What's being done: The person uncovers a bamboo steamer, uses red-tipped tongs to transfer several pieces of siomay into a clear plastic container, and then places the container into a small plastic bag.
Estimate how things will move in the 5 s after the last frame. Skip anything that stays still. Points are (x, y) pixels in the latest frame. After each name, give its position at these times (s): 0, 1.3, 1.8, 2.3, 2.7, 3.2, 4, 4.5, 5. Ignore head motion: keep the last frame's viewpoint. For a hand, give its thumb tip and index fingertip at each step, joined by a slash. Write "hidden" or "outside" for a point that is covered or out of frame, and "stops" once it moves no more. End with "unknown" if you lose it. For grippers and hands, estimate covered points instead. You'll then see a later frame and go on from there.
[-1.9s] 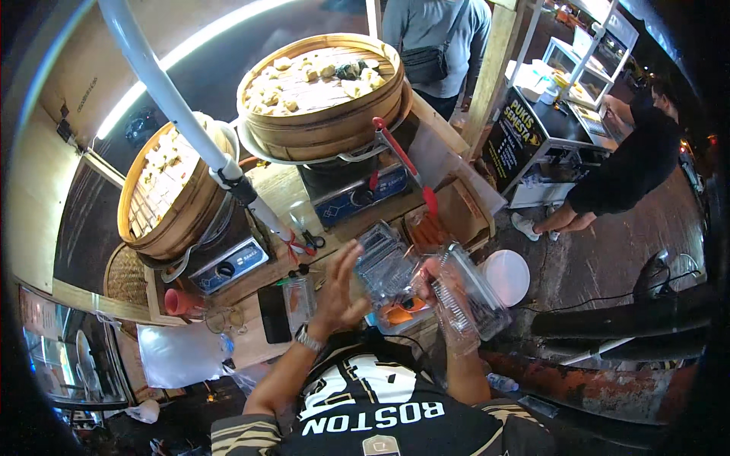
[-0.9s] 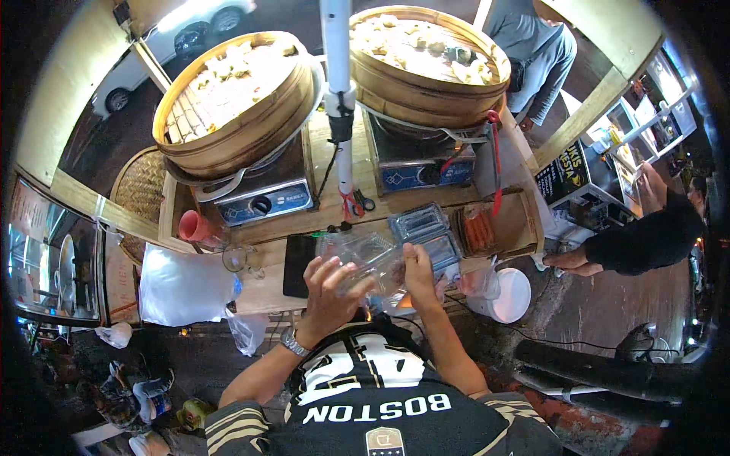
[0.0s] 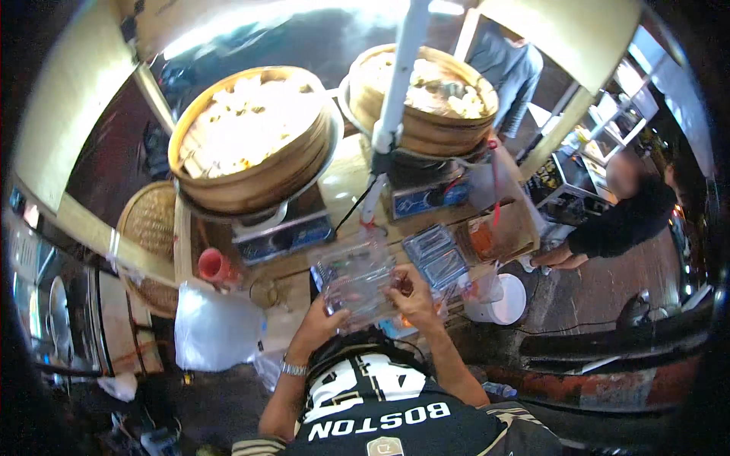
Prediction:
clear plastic clamshell container: (355, 277) (256, 313) (165, 287) (139, 241) (149, 221) (163, 204) (160, 214) (162, 208) (158, 216)
red-tipped tongs: (490, 182) (574, 202) (277, 67) (277, 67) (264, 76) (254, 56) (248, 82) (258, 52) (241, 77)
left hand: (349, 311)/(348, 284) (219, 340)/(255, 325) (130, 313)/(164, 292) (109, 265)/(149, 252) (118, 247)/(152, 232) (134, 223)/(162, 209) (128, 232)/(157, 218) (129, 228)/(159, 214) (127, 238)/(156, 223)
right hand: (390, 289)/(396, 274) (640, 272)/(651, 183) (287, 56)/(302, 39) (293, 58)/(309, 42) (281, 71)/(294, 57) (275, 39)/(291, 32) (265, 76)/(279, 61) (270, 42)/(286, 35) (257, 79)/(270, 60)

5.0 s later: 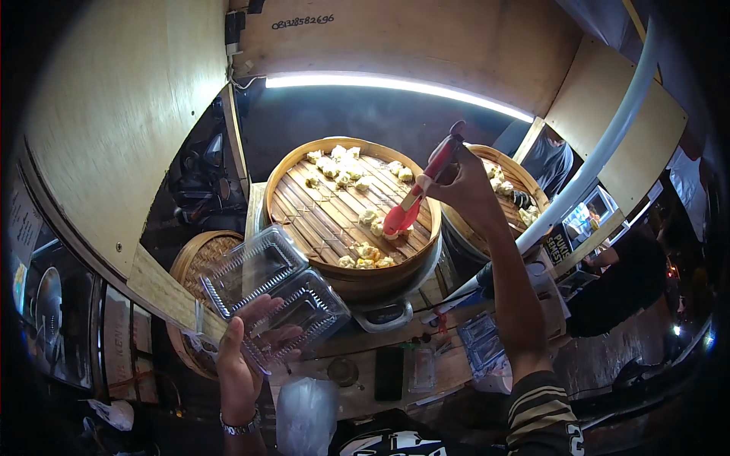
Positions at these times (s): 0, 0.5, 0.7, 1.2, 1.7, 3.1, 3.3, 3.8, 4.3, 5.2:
clear plastic clamshell container: (276, 296) (279, 298) (281, 285) (307, 269) (318, 270) (280, 285) (286, 284) (279, 288) (284, 286) (305, 264)
red-tipped tongs: (424, 181) (419, 180) (416, 183) (365, 195) (339, 204) (420, 133) (404, 133) (402, 135) (394, 137) (344, 190)
left hand: (231, 316)/(263, 299) (233, 316)/(267, 298) (242, 300)/(271, 284) (267, 277)/(299, 268) (266, 277)/(307, 269) (224, 297)/(264, 282) (228, 296)/(269, 282) (226, 299)/(266, 283) (230, 296)/(271, 282) (258, 273)/(293, 262)
right hand: (422, 180)/(434, 163) (417, 175)/(434, 164) (415, 174)/(430, 166) (381, 157)/(394, 152) (338, 184)/(356, 171) (415, 125)/(432, 108) (397, 126)/(409, 103) (392, 134)/(403, 110) (388, 137)/(397, 105) (327, 214)/(344, 165)

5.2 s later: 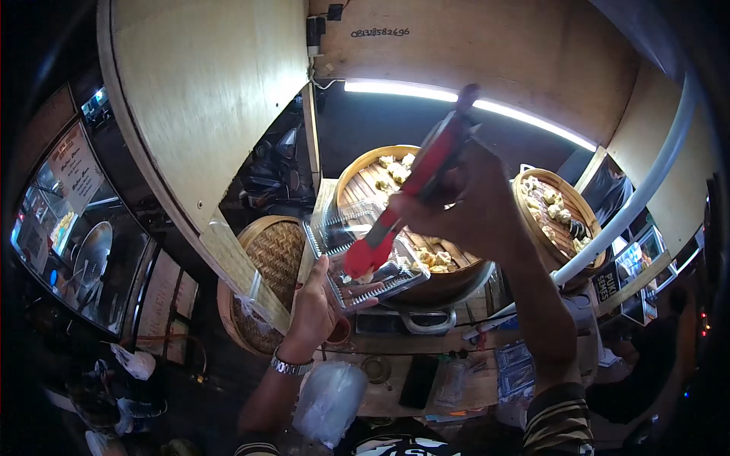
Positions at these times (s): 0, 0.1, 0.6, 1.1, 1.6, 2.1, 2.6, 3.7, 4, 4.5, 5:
clear plastic clamshell container: (365, 256) (370, 260) (355, 268) (342, 274) (335, 273) (350, 269) (386, 315) (513, 377) (505, 373) (516, 368) (537, 352)
red-tipped tongs: (413, 188) (397, 192) (457, 122) (416, 132) (434, 121) (455, 191) (599, 300) (577, 189) (570, 193) (556, 192) (591, 206)
left hand: (319, 256)/(354, 253) (322, 256)/(357, 255) (293, 268)/(340, 266) (282, 277)/(330, 274) (278, 276)/(322, 272) (300, 267)/(342, 262) (320, 311)/(365, 305) (492, 386)/(505, 383) (492, 388)/(489, 377) (499, 386)/(499, 373) (516, 350)/(529, 350)
right hand: (395, 207)/(415, 167) (381, 220)/(402, 175) (458, 110)/(470, 105) (412, 127)/(422, 100) (432, 113)/(443, 107) (475, 168)/(491, 148) (617, 293)/(649, 259) (581, 181)/(585, 174) (572, 187)/(575, 177) (561, 185)/(564, 181) (607, 196)/(602, 198)

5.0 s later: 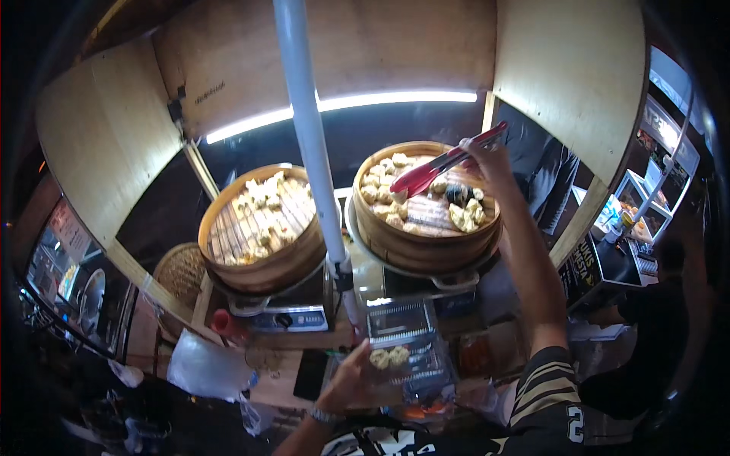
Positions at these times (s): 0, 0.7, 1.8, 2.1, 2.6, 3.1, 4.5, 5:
clear plastic clamshell container: (406, 345) (411, 328) (435, 368) (437, 396) (431, 367) (423, 337) (409, 345) (409, 348)
red-tipped tongs: (447, 161) (439, 293) (468, 336) (446, 363) (446, 333) (472, 315) (420, 172) (457, 179)
left hand: (366, 341)/(395, 343) (376, 323)/(406, 329) (404, 338)/(426, 358) (416, 352)/(435, 376) (404, 346)/(428, 360) (384, 333)/(416, 341) (375, 344)/(399, 343) (370, 344)/(397, 345)
right hand: (464, 140)/(465, 146) (432, 284)/(447, 265) (492, 343)/(488, 295) (460, 388)/(442, 357) (454, 341)/(455, 309) (489, 296)/(500, 275) (421, 162)/(432, 157) (469, 159)/(474, 164)

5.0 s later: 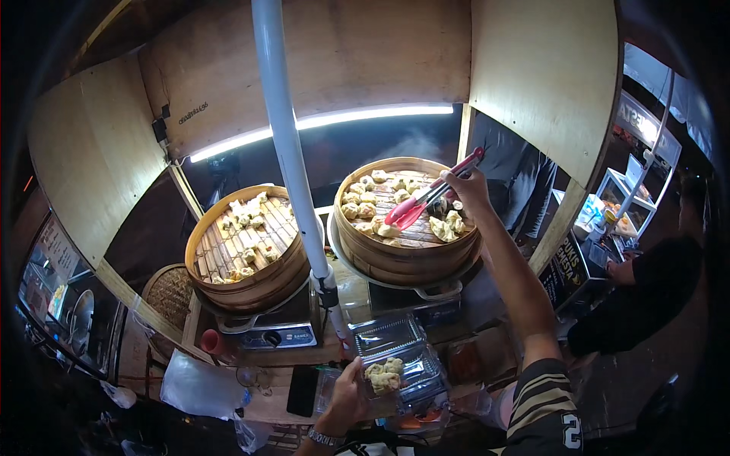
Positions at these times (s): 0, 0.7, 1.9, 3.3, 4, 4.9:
clear plastic clamshell container: (396, 359) (397, 367) (392, 357) (390, 345) (315, 395) (279, 412)
red-tipped tongs: (433, 192) (426, 189) (451, 192) (469, 343) (485, 261) (445, 318)
small closed clear plastic box: (327, 390) (327, 390) (327, 390) (327, 390) hidden (345, 384)
left hand: (357, 357)/(384, 357) (355, 368)/(382, 366) (357, 357)/(383, 355) (360, 357)/(387, 352) (285, 400)/(312, 396) (253, 410)/(278, 414)
right hand: (444, 172)/(449, 176) (429, 175)/(439, 174) (456, 183)/(461, 174) (445, 362)/(462, 345) (478, 246)/(502, 248) (331, 397)/(338, 372)

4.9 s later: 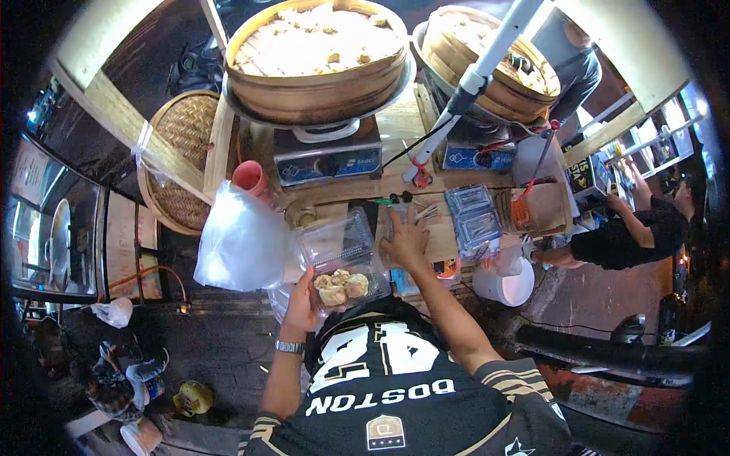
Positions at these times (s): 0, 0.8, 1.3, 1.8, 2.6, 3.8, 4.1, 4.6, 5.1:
clear plastic clamshell container: (341, 262) (361, 228) (353, 238) (353, 238) (353, 238) (355, 227) (358, 224) (357, 238) (355, 244)
small closed clear plastic box: (399, 225) hidden hidden hidden hidden (419, 229) stops
left hand: (308, 266)/(337, 266) (333, 241)/(343, 240) (304, 298)/(315, 299) (282, 307)/(294, 307) (284, 306)/(297, 306) (337, 251)/(334, 236) (337, 253)/(333, 237) (335, 251)/(330, 246) (344, 258)/(347, 260)
right hand: (386, 241)/(396, 209) (390, 219)/(387, 217) (288, 186)/(276, 179) (254, 184)/(253, 184) (245, 172)/(246, 161) (365, 229)/(364, 224) (362, 198)/(358, 182) (373, 251)/(370, 236) (419, 214)/(424, 211)

